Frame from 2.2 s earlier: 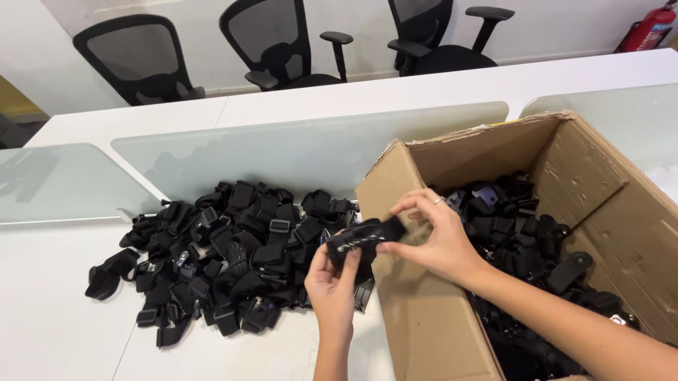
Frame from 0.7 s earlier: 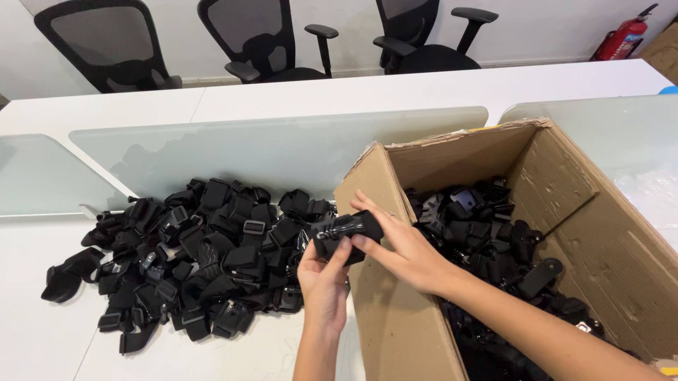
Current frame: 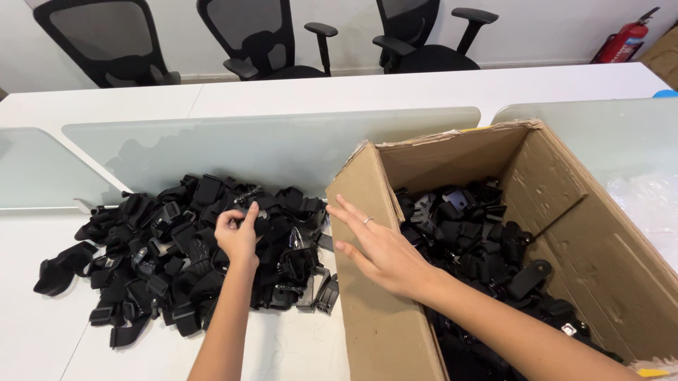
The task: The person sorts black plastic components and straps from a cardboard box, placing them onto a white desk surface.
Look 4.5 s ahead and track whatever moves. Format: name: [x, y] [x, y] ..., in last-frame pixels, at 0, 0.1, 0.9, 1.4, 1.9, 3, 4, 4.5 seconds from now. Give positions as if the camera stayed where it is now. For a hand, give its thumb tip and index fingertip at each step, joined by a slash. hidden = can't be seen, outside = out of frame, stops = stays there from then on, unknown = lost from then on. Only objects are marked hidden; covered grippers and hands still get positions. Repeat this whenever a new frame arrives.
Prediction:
black elastic strap with buckles: hidden hidden hidden hidden [490, 245] [495, 200] [504, 214] [494, 207]
left hand: [255, 204]/[243, 214] [254, 205]/[246, 210] [366, 162]/[334, 135] [476, 215]/[484, 179] [454, 239]/[462, 231] [478, 228]/[476, 200] [478, 210]/[481, 198] [503, 177]/[482, 188]
right hand: [338, 244]/[331, 206] [338, 244]/[329, 207] [384, 212]/[378, 174] [512, 227]/[504, 206] [499, 277]/[490, 243] [485, 213]/[501, 199] [519, 175]/[512, 180] [505, 180]/[497, 196]

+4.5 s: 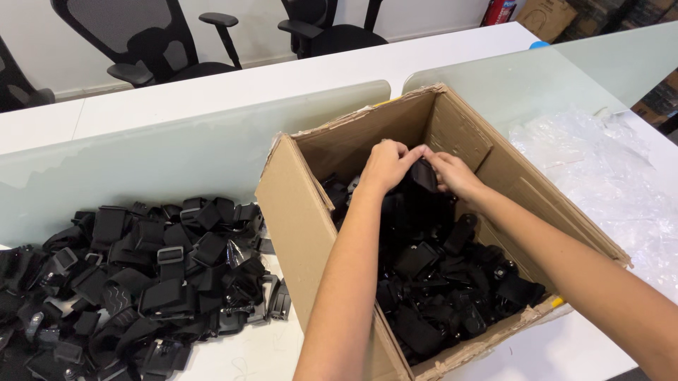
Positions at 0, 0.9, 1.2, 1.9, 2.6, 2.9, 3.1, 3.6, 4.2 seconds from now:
black elastic strap with buckles: [421, 176] [414, 159] [422, 155] [417, 167] [424, 156] [444, 142] [471, 132] [466, 133] [452, 144]
left hand: [422, 146]/[406, 160] [399, 118]/[393, 148] [405, 117]/[402, 146] [394, 131]/[388, 154] [399, 169]/[389, 162] [414, 164]/[416, 136] [421, 156]/[422, 135] [413, 155]/[409, 144] [408, 177]/[396, 157]
right hand: [425, 148]/[422, 165] [430, 169]/[423, 156] [423, 173]/[429, 152] [419, 175]/[426, 171] [446, 131]/[424, 137] [485, 108]/[435, 117] [514, 100]/[443, 134] [507, 102]/[460, 130] [491, 105]/[442, 136]

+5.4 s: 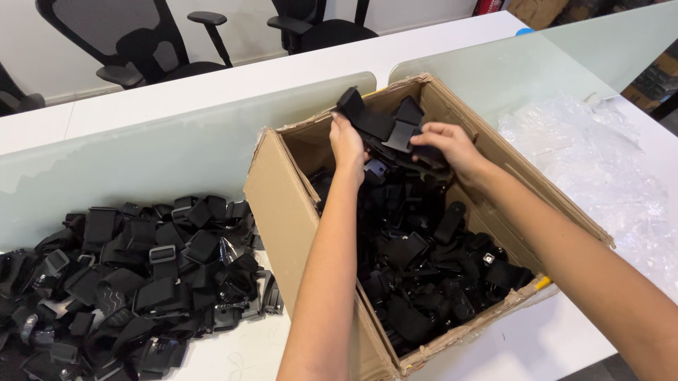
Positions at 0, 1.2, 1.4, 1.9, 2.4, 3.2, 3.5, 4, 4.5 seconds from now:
black elastic strap with buckles: [390, 131] [392, 135] [396, 135] [385, 129] [380, 126] [380, 133] [380, 125] [387, 125] [406, 130]
left hand: [336, 112]/[355, 114] [391, 122]/[367, 108] [397, 127]/[370, 112] [393, 140]/[378, 118] [390, 137]/[374, 114] [374, 132]/[359, 112] [375, 131]/[361, 110] [391, 140]/[382, 112] [380, 106]/[413, 110]
right hand: [417, 136]/[418, 141] [410, 148]/[421, 152] [419, 142]/[431, 145] [420, 133]/[425, 135] [427, 169]/[421, 150] [420, 173]/[411, 139] [408, 157]/[411, 128] [414, 149]/[415, 127] [416, 141]/[424, 118]

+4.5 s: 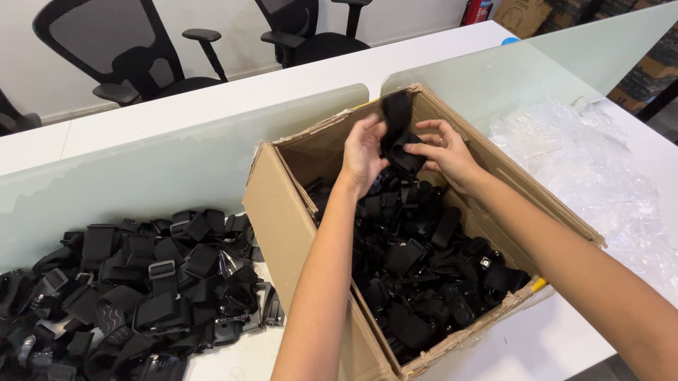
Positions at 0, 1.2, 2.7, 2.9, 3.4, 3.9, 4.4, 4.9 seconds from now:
black elastic strap with buckles: [399, 138] [388, 152] [197, 207] [204, 261] [201, 264] hidden hidden hidden
left hand: [374, 114]/[406, 118] [381, 150]/[376, 129] [209, 201]/[198, 202] [218, 257]/[204, 272] [220, 212]/[197, 206] [373, 190]/[387, 182] [358, 213]/[376, 209] [377, 197]/[377, 187]
right hand: [410, 148]/[417, 126] [390, 176]/[391, 134] [391, 159]/[376, 151] [384, 165]/[369, 161] [378, 185]/[367, 170] [410, 200]/[399, 178] [446, 227]/[444, 214] [399, 175]/[390, 171]

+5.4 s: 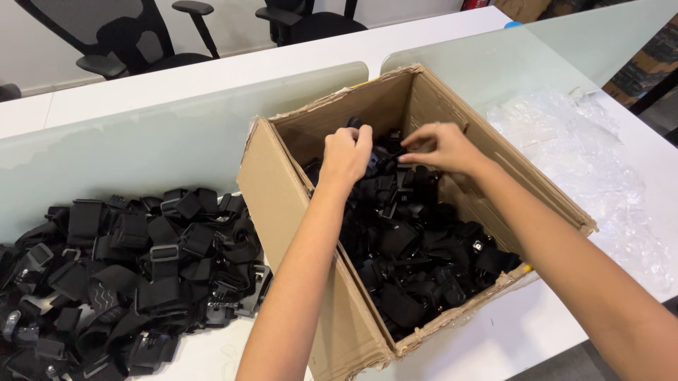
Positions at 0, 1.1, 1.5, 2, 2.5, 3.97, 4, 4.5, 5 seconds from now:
black plastic clip mount: [359, 140] [304, 115] [206, 237] [220, 250] hidden hidden hidden hidden hidden
black strap with screw mount: hidden [414, 181] [410, 179] [411, 181] [401, 176] [387, 142] [388, 143] [401, 138] [396, 145]
left hand: [368, 124]/[364, 140] [304, 125]/[286, 107] [208, 241]/[193, 235] [218, 256]/[218, 245] [222, 180]/[217, 171] [383, 128]/[369, 131] [385, 130]/[366, 129] [368, 152]/[361, 147] [367, 124]/[367, 118]
right hand: [407, 162]/[406, 146] [424, 197]/[416, 181] [421, 193]/[415, 158] [423, 192]/[419, 174] [411, 181]/[409, 163] [406, 127]/[403, 123] [408, 125]/[406, 121] [436, 102]/[432, 100] [426, 109]/[418, 108]

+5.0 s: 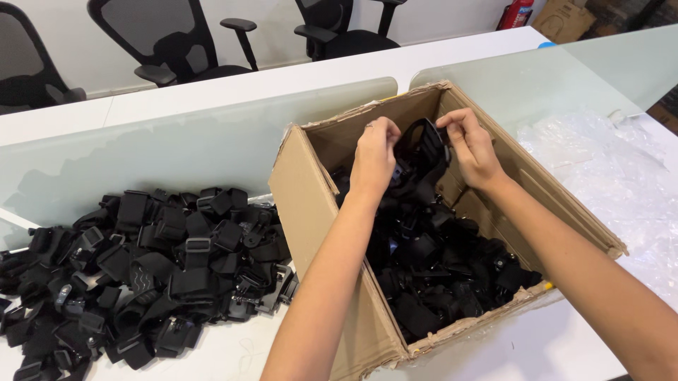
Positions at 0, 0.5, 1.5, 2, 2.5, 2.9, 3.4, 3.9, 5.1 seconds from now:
black strap with screw mount: [421, 157] [434, 155] [432, 157] [425, 160] [421, 168] [413, 162] [415, 155] [407, 162] [440, 168]
left hand: [394, 136]/[394, 131] [433, 168]/[443, 168] [425, 178]/[440, 167] [424, 186]/[426, 168] [438, 146]/[438, 165] [427, 125]/[433, 143] [434, 138]/[425, 143] [407, 150]/[396, 143] [396, 200]/[424, 169]
right hand: [451, 124]/[444, 123] [457, 120]/[449, 121] [456, 121]/[448, 122] [446, 129]/[439, 130] [450, 122]/[438, 126] [437, 142]/[428, 132] [434, 162]/[429, 140] [449, 159]/[427, 148] [441, 144]/[430, 152]

